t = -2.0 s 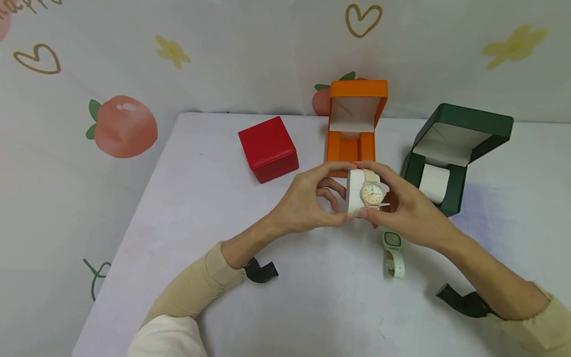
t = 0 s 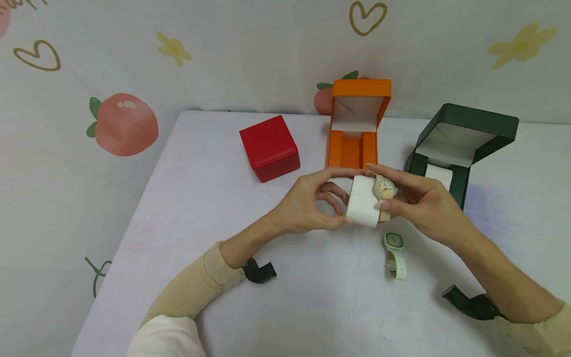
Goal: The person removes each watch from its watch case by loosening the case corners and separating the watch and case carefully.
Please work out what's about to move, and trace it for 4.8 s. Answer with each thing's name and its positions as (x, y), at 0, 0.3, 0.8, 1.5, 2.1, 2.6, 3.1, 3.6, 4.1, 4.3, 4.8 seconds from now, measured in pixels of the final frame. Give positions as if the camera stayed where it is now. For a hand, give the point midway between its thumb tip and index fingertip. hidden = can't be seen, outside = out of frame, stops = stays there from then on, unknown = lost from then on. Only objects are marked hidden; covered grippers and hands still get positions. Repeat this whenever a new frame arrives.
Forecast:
beige round-faced watch: (385, 191) (383, 190) (385, 186) (389, 185) (392, 182) (392, 185) (396, 190) (395, 195) (385, 205) (380, 209) (374, 215)
white watch cushion: (363, 200) (361, 200) (362, 199) (362, 204) (362, 207) (358, 216) (353, 200) (352, 191) (351, 178) (351, 174) (355, 167)
left hand: (352, 198) (351, 198) (350, 198) (352, 203) (351, 204) (348, 211) (342, 197) (341, 188) (342, 176) (341, 173) (346, 166)
right hand: (374, 187) (373, 185) (375, 181) (379, 180) (383, 177) (385, 178) (389, 183) (391, 192) (382, 197) (378, 201) (374, 211)

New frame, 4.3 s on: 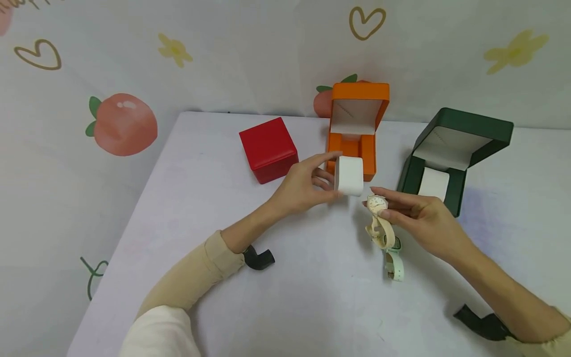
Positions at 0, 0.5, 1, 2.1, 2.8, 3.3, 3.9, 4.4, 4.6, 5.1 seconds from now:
beige round-faced watch: (378, 210) (372, 217) (365, 226) (361, 235) (361, 240) stops
white watch cushion: (350, 176) (354, 169) (360, 166) (355, 153) (356, 153) (354, 153) stops
left hand: (340, 175) (345, 168) (350, 164) (346, 152) stops
right hand: (376, 202) (372, 212) (363, 221) (358, 232) (358, 239) stops

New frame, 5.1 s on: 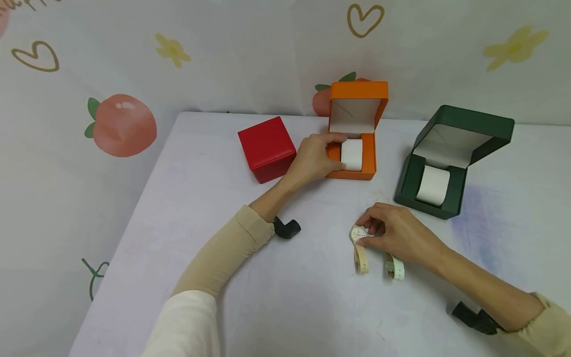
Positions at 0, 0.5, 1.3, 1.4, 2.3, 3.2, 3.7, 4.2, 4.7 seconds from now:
left hand: (345, 153) (345, 150) (345, 149) (344, 150) (346, 160) (312, 148) (280, 141) (255, 145) (246, 151)
right hand: (357, 238) (357, 237) (358, 233) (358, 233) (363, 215) (344, 175) (324, 154) (304, 150) (293, 150)

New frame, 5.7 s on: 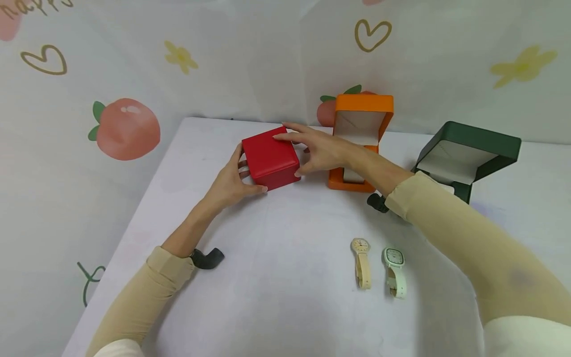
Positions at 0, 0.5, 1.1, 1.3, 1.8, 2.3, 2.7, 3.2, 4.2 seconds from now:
right hand: (282, 156) (279, 154) (279, 155) (279, 154) (278, 150) (276, 145) (275, 142) (275, 137) (273, 126)

